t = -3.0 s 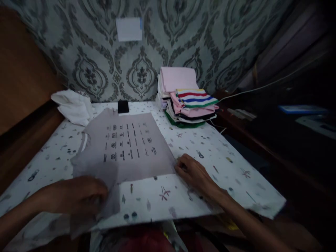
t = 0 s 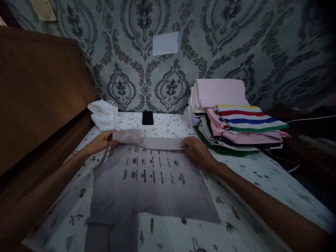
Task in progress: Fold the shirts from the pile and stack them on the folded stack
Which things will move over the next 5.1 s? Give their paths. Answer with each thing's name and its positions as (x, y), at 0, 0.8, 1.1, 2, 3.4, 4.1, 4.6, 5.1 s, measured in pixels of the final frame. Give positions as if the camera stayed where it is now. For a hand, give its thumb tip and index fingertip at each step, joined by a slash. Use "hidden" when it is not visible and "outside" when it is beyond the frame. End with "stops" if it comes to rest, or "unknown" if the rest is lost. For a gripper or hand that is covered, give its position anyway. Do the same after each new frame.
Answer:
gray printed T-shirt: (147, 176) (141, 180) (143, 177) (143, 178) (145, 176) (138, 176) (140, 175) (140, 174)
left hand: (118, 142)/(119, 140) (108, 142)/(113, 141) (110, 138)/(112, 137) (108, 139)/(110, 138) (106, 139)/(109, 138) (123, 142)/(125, 135) stops
right hand: (186, 147)/(181, 147) (150, 151)/(143, 149) (122, 146)/(123, 140) (119, 151)/(118, 144) (120, 155)/(111, 159) (141, 154)/(135, 150) (184, 145)/(175, 139) (187, 138)/(180, 135)

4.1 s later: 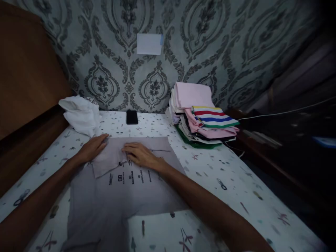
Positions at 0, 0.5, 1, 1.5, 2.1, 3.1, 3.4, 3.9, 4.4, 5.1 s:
gray printed T-shirt: (125, 178) (127, 177) (127, 176) (128, 178) (128, 178) (129, 176) (131, 161) stops
left hand: (106, 143)/(108, 136) (107, 144)/(108, 136) (109, 145)/(110, 136) (107, 146)/(110, 138) (112, 160)/(120, 156) (77, 231)/(87, 234) (99, 136)/(98, 143) (102, 144)/(100, 134) (108, 142)/(106, 133) (106, 144)/(104, 136)
right hand: (128, 155)/(121, 152) (168, 142)/(160, 138) (170, 135)/(164, 133) (154, 148)/(154, 139) (130, 158)/(127, 159) (185, 188)/(181, 189) (170, 153)/(172, 154) (173, 156)/(172, 149) (176, 160)/(173, 154) (134, 149)/(133, 149)

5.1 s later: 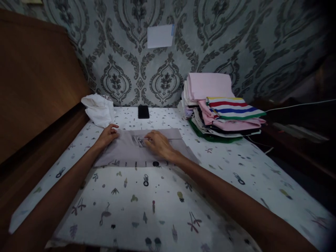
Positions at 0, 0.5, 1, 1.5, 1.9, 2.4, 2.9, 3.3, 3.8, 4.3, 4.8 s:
left hand: (121, 135)/(119, 129) (120, 133)/(119, 128) (123, 139)/(127, 133) (120, 157)/(119, 143) (119, 148)/(121, 138) (102, 165)/(105, 167) (105, 163)/(107, 166) (162, 160)/(166, 153) (160, 161)/(164, 150) (138, 142)/(138, 134) (125, 141)/(123, 134)
right hand: (146, 140)/(145, 140) (144, 136)/(143, 138) (136, 141)/(132, 135) (132, 150)/(131, 140) (135, 151)/(135, 140) (170, 162)/(168, 149) (186, 151)/(179, 143) (184, 156)/(174, 148) (173, 159)/(171, 146) (134, 153)/(135, 138) (129, 150)/(134, 138)

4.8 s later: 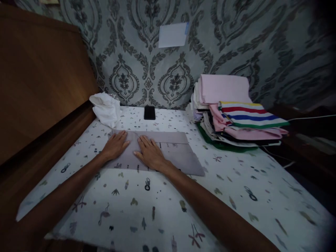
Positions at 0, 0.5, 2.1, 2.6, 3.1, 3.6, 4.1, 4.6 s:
gray printed T-shirt: (150, 150) (150, 150) (153, 151) (168, 151) stops
left hand: (129, 142)/(128, 134) (124, 141)/(125, 134) (132, 132)/(125, 132) (149, 141)/(149, 134) (160, 150)/(157, 139) (152, 144)/(154, 135) (147, 133)/(144, 125) (141, 167)/(146, 152)
right hand: (133, 151)/(138, 139) (166, 150)/(170, 140) (151, 133)/(142, 133) (160, 131)/(149, 131) (168, 131)/(160, 128) (148, 136)/(149, 129) (146, 141)/(147, 134) (146, 141)/(145, 134)

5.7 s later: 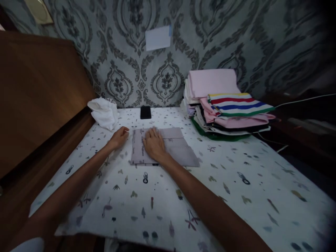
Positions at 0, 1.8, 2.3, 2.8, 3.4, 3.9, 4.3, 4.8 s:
gray printed T-shirt: (160, 146) (164, 145) (181, 144) (179, 143) (178, 142) (176, 145) stops
left hand: (128, 133)/(129, 131) (148, 136)/(144, 135) (178, 132)/(178, 129) (176, 134)/(175, 129) (190, 148)/(184, 138) (165, 129)/(167, 128) (167, 126)/(164, 126) (160, 122)/(159, 123)
right hand: (144, 138)/(146, 132) (154, 127)/(151, 127) unknown

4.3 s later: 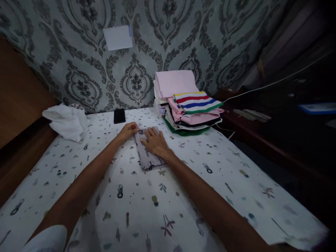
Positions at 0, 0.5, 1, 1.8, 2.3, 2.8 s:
gray printed T-shirt: (150, 149) (149, 148) (149, 148) (151, 148) (134, 155) (137, 155)
left hand: (139, 130)/(137, 130) (132, 126)/(132, 127) (144, 169)/(145, 162) (147, 150)/(141, 151) (119, 159)/(117, 158) (126, 163)/(122, 155)
right hand: (141, 139)/(144, 130) (141, 139)/(145, 131) (140, 139)/(144, 131) (157, 131)/(155, 126) (150, 136)/(151, 131) (150, 139)/(152, 138)

